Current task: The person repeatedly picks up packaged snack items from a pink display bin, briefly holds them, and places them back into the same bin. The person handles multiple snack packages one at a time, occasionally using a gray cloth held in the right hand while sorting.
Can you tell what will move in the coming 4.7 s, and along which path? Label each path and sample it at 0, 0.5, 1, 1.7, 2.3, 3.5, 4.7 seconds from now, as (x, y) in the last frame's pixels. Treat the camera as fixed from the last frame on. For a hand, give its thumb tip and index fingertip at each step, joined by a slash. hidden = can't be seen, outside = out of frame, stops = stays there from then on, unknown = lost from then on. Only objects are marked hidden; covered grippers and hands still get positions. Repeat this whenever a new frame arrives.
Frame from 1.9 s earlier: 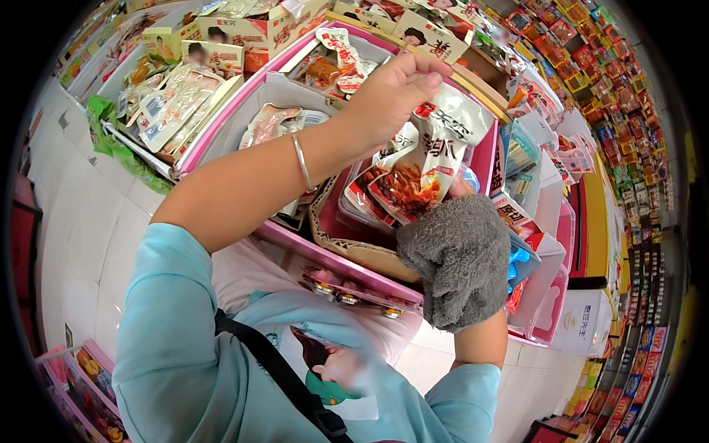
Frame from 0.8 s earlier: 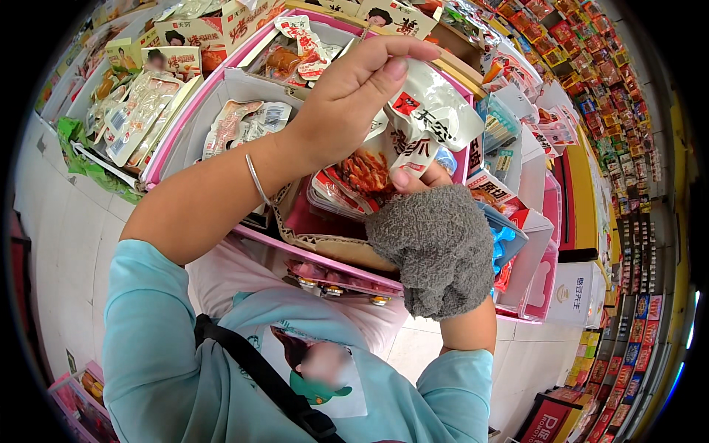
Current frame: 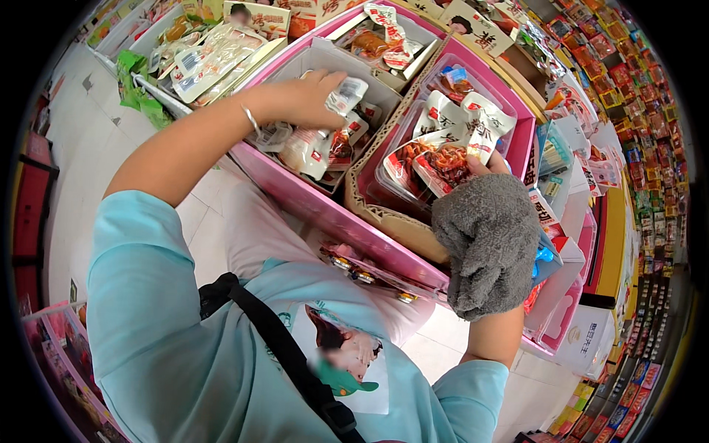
gray cloth: (487, 244) (495, 248) (502, 252) (497, 249) (491, 250) (499, 253) (498, 253)
white chicken feet snack packet: (464, 147) (451, 151) (446, 155) stops
white chicken feet snack packet: hidden hidden hidden hidden (438, 53) (495, 150) (551, 97)
white chicken feet snack packet: hidden hidden hidden hidden (391, 96) (430, 213) (457, 191)
left hand: (334, 116)/(338, 77) (336, 94)/(343, 66) (315, 60)/(328, 45) (331, 117)/(362, 74) (473, 56)/outside (499, 91)/(547, 65) (505, 73)/(496, 71)
right hand: (471, 155)/(466, 149) (488, 155)/(497, 146) (508, 159)/(522, 151) (507, 153)/(523, 141) (509, 153)/(508, 132) (521, 160)/(498, 145) (519, 158)/(495, 144)

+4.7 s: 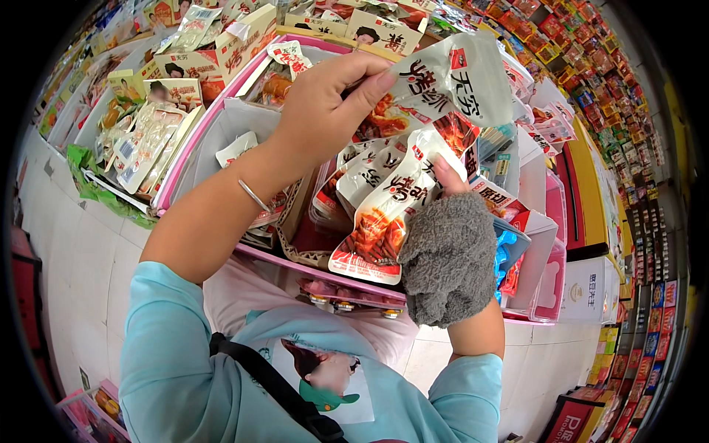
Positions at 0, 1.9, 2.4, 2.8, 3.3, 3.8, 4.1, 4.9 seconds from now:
white chicken feet snack packet: (434, 91) (355, 162) stops
white chicken feet snack packet: (388, 210) (399, 198) (390, 208) (392, 202) (394, 188) (411, 208) (399, 85) (430, 124)
white chicken feet snack packet: (455, 138) (469, 131) (466, 132) (460, 132) (460, 129) (454, 130) (405, 180) (455, 149)
right hand: (441, 157)/(417, 150) (443, 164)/(438, 143) (443, 169)/(445, 139) (431, 194)/(439, 158) (442, 161)/(432, 144) (464, 160)/(428, 146) (443, 170)/(432, 137) (441, 175)/(422, 151)

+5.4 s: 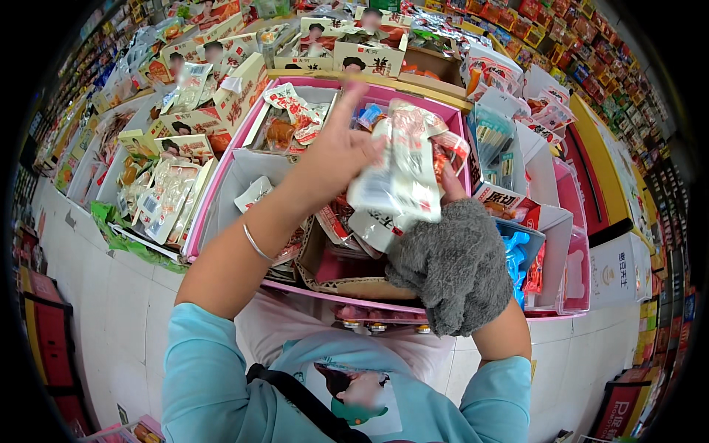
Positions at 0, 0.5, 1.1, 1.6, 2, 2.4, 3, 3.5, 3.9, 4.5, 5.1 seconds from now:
gray cloth: (452, 266) (452, 267) (452, 268) (452, 269) (456, 278) (458, 281) (452, 275) stops
white chicken feet snack packet: (403, 164) (407, 165) (379, 144) (381, 145) (358, 203) (351, 210) (338, 221) stops
white chicken feet snack packet: (441, 164) (434, 160) (417, 191) (417, 192) (443, 177) (395, 215) (400, 128) (396, 129) (380, 120) (315, 142) (326, 153)
left hand: (381, 146)/(380, 112) (379, 163)/(393, 145) (364, 126)/(358, 135) (358, 125)/(354, 129) (382, 158)/(372, 161) (397, 159)/(407, 200) (388, 155)/(395, 141) (383, 147)/(391, 141) (375, 132)/(388, 126) (318, 126)/(331, 150) (324, 139)/(340, 169)
right hand: (437, 174)/(411, 173) (430, 184)/(410, 171) (439, 177)/(411, 173) (436, 174)/(408, 168) (451, 193)/(450, 151) (394, 228)/(396, 202) (437, 175)/(406, 166) (437, 179)/(401, 169) (438, 180)/(399, 174) (440, 181)/(398, 184) (442, 179)/(399, 184)

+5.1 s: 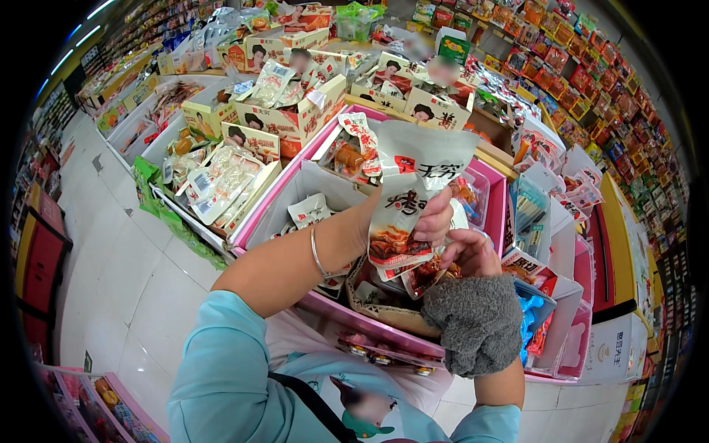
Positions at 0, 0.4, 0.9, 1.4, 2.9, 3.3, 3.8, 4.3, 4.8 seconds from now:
white chicken feet snack packet: (410, 194) (411, 196) (412, 198) (439, 184) (412, 279) stops
white chicken feet snack packet: hidden hidden hidden hidden (325, 245) (337, 182) (464, 253) (471, 233) (499, 213)
left hand: (418, 184)/(419, 211) (419, 183)/(423, 214) (421, 186)/(422, 216) (433, 186)/(443, 179) (318, 214)/(311, 205) (349, 146)/(345, 146) (478, 222)/(488, 206) (447, 226)/(453, 212) (467, 216)/(457, 207)
right hand: (490, 239)/(451, 234) (490, 240)/(450, 236) (492, 240)/(450, 235) (485, 248)/(451, 272) (482, 244)/(448, 261) (476, 245)/(457, 230) (448, 265)/(470, 221) (449, 286)/(473, 246) (489, 240)/(493, 221)

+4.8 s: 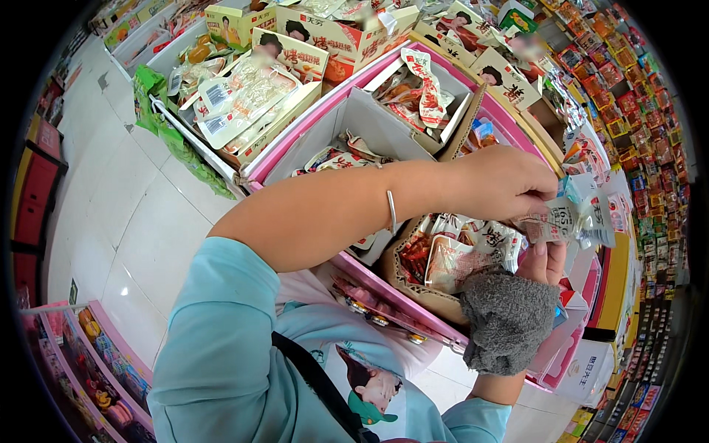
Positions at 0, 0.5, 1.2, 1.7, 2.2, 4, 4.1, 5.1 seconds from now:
white chicken feet snack packet: (563, 219) (562, 213) (549, 199) (550, 239) (533, 216) (534, 219) (532, 220) (557, 246)
left hand: (539, 215)/(531, 200) (546, 208)/(540, 194) (540, 192)/(546, 181) (551, 225)/(561, 195) (548, 215)/(553, 184) (543, 216)/(545, 186) (542, 216)/(544, 186) (379, 179)/(385, 177)
right hand: (539, 240)/(545, 219) (537, 237)/(536, 218) (527, 236)/(521, 215) (540, 252)/(512, 256) (524, 245)/(495, 222) (519, 255)/(496, 224) (518, 254)/(497, 225) (539, 265)/(522, 244)

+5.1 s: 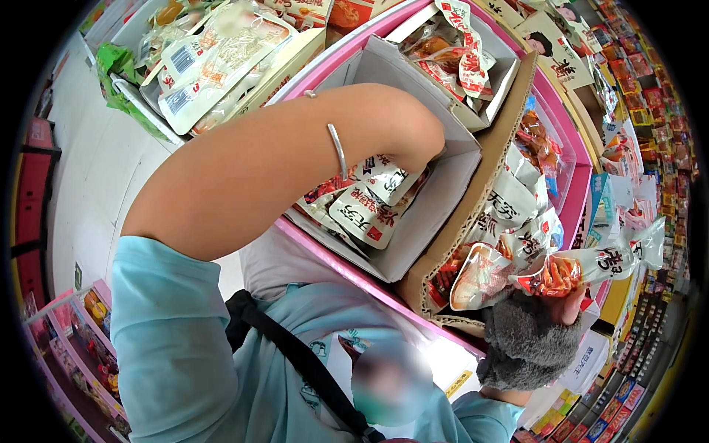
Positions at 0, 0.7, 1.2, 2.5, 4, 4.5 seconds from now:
white chicken feet snack packet: (593, 264) (593, 262) (588, 257) (577, 250) (578, 244) (579, 243)
white chicken wing snack packet: hidden (492, 117) (511, 92) (510, 89) (494, 87) (488, 83)
left hand: (402, 156)/(408, 151) (528, 72)/(502, 71) (541, 23)/(512, 23) (540, 23)/(511, 23) (516, 14)/(495, 21) (508, 13)/(489, 21)
right hand: (572, 282)/(556, 250) (571, 287)/(559, 254) (574, 292)/(557, 253) (558, 286)/(550, 242) (564, 285)/(542, 245) (560, 284)/(540, 243)

